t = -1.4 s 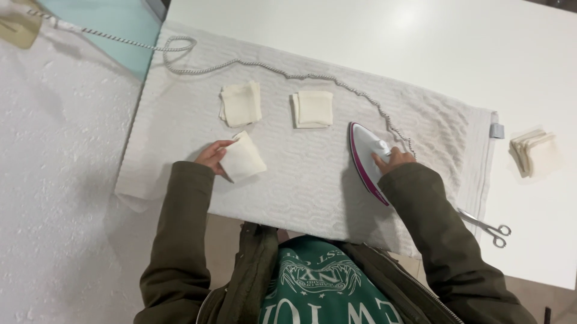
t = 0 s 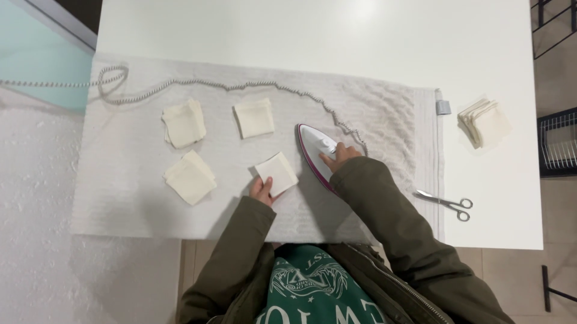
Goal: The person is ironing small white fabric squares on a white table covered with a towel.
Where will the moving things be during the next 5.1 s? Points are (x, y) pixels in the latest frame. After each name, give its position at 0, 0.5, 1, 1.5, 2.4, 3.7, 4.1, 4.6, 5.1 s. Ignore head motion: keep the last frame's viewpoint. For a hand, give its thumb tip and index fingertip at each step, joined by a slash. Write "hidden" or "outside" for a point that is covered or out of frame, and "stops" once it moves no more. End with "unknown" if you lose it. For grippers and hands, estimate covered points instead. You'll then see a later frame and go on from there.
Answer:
white and magenta iron: (323, 157) (287, 187) (280, 192) (276, 193) (274, 197) (284, 198) (282, 193) (290, 192) (290, 192)
small white fabric square: (277, 174) (261, 198) stops
left hand: (269, 178)/(272, 172) (250, 211)/(247, 201) (247, 214)/(243, 203) (246, 215)/(242, 204) (247, 216)/(244, 205) (247, 215)/(244, 198) stops
right hand: (320, 156)/(340, 154) (285, 192)/(301, 183) (277, 198)/(294, 189) (273, 200)/(291, 190) (272, 203)/(290, 195) (282, 204)/(302, 198) (280, 199)/(300, 193) (288, 197)/(306, 191) (288, 196)/(307, 192)

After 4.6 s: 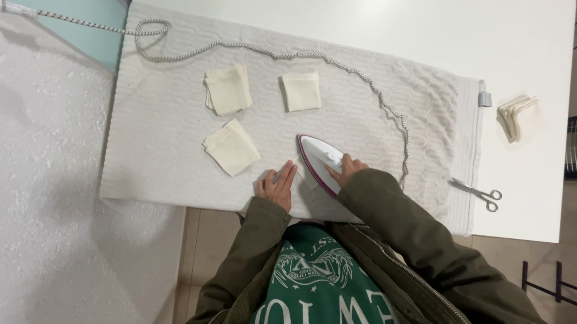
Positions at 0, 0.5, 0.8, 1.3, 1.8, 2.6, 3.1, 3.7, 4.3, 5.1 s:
white and magenta iron: (325, 164) (326, 163) (323, 160) (314, 159) (314, 169) (336, 152) (360, 136) (373, 139) (354, 80) (385, 83)
small white fabric square: (313, 169) (313, 169) (313, 169) (313, 169) (313, 169) (313, 169) (293, 168) (223, 156) (217, 118) (217, 118)
left hand: (284, 186)/(294, 165) (285, 186)/(294, 165) (284, 188)/(294, 165) (288, 187)/(289, 172) (286, 184)/(289, 172) (301, 164)/(288, 159) (285, 163)/(281, 161) (208, 143)/(209, 135) (169, 134)/(160, 120) (313, 131)/(303, 102)
right hand: (327, 168)/(345, 164) (329, 166)/(347, 164) (324, 166)/(343, 162) (316, 163)/(336, 160) (316, 173)/(334, 167) (339, 156)/(359, 152) (345, 134)/(369, 116) (258, 136)/(259, 126) (360, 90)/(367, 77) (388, 113)/(401, 88)

